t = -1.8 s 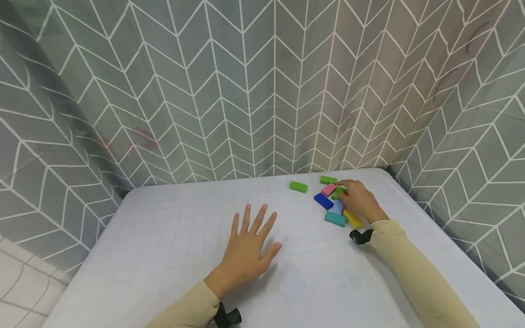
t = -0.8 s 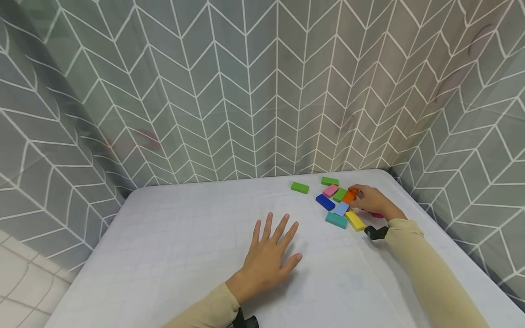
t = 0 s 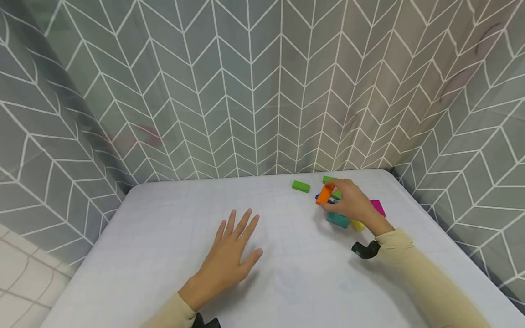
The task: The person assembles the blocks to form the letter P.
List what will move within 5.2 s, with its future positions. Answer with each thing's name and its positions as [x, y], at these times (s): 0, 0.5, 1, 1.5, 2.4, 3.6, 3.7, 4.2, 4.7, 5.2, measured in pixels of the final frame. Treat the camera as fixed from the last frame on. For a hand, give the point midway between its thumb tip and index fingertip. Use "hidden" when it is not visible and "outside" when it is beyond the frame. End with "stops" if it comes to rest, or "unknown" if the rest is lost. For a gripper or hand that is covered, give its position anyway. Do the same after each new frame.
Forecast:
orange block: [325, 194] [261, 254] [246, 286] stops
green block: [337, 194] [337, 194] [337, 194] [337, 194] [339, 194] [339, 195] [339, 194] [337, 187] [292, 194] [250, 232]
left hand: [258, 236] [223, 273] [240, 290] stops
right hand: [324, 197] [258, 258] [256, 272] [309, 236] [339, 196] [338, 195] [337, 195] [336, 188] [289, 199] [247, 239]

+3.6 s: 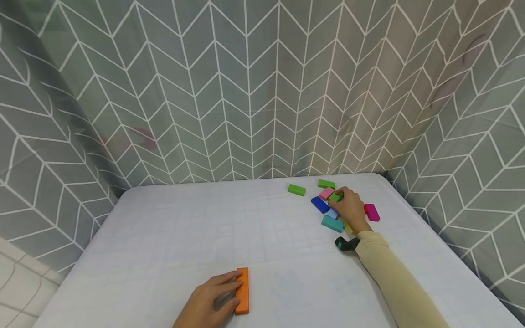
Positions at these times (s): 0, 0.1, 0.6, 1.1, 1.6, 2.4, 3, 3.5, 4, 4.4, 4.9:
green block: [335, 198] [335, 197] [333, 190] [289, 197] [247, 235] [240, 256] stops
right hand: [333, 198] [333, 198] [332, 191] [286, 202] [244, 242] [237, 264] [261, 236] [300, 196] [300, 193] [300, 200] [290, 199]

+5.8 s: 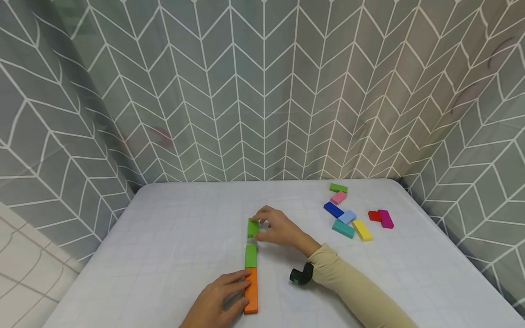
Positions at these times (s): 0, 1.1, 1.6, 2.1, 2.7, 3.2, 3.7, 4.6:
light blue block: [347, 217] [347, 217] [347, 217] [348, 216] [349, 216] [326, 208] [279, 217] [252, 217]
right hand: [250, 232] [251, 238] [290, 212] [333, 211] [347, 218] [325, 210] [276, 218] [249, 218]

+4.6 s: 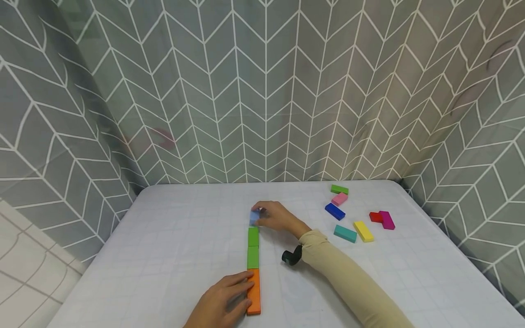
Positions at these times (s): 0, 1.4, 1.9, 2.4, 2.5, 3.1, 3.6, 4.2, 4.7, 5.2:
teal block: [345, 233] [345, 233] [345, 233] [345, 233] [345, 233] [344, 240] [308, 214] [258, 197] [252, 205] [252, 205]
right hand: [251, 219] [314, 208] [341, 211] [351, 220] [354, 222] [342, 244] [306, 216] [255, 198] [249, 207] [277, 198]

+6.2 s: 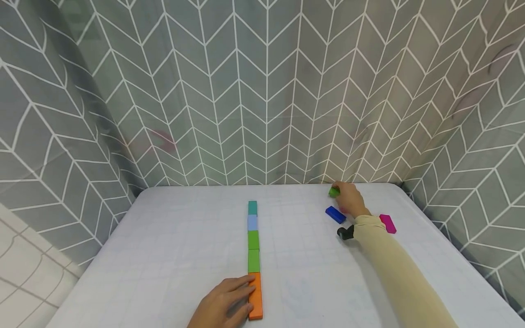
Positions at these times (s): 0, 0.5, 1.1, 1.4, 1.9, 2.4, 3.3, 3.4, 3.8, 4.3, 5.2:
green block: [334, 191] [290, 191] [263, 199] stops
dark blue block: [336, 214] [336, 214] [336, 214] [336, 214] [336, 214] [322, 208] [300, 198] [293, 197] [281, 195] [280, 199] [282, 200]
right hand: [335, 192] [290, 191] [262, 199] [267, 201] [276, 196] [318, 203] [302, 201] [296, 198] [283, 197] [283, 200] [336, 205]

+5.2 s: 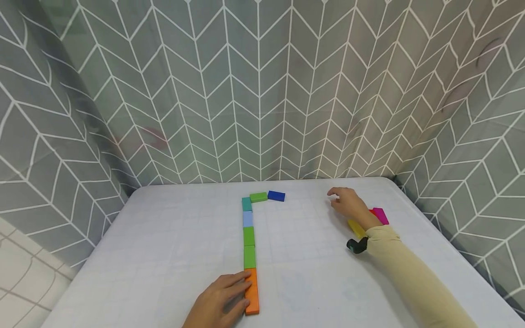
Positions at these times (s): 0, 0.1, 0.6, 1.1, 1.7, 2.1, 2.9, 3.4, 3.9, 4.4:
light pink block: [339, 204] [339, 204] [336, 205] [296, 199] [289, 204] stops
yellow block: [357, 229] [357, 229] [357, 229] [357, 229] [357, 229] [355, 228] [352, 227] [320, 223] [294, 218] [290, 219]
right hand: [330, 200] [334, 201] [335, 207] [296, 202] [291, 207] [318, 210] [351, 232] [320, 226] [293, 222] [292, 222]

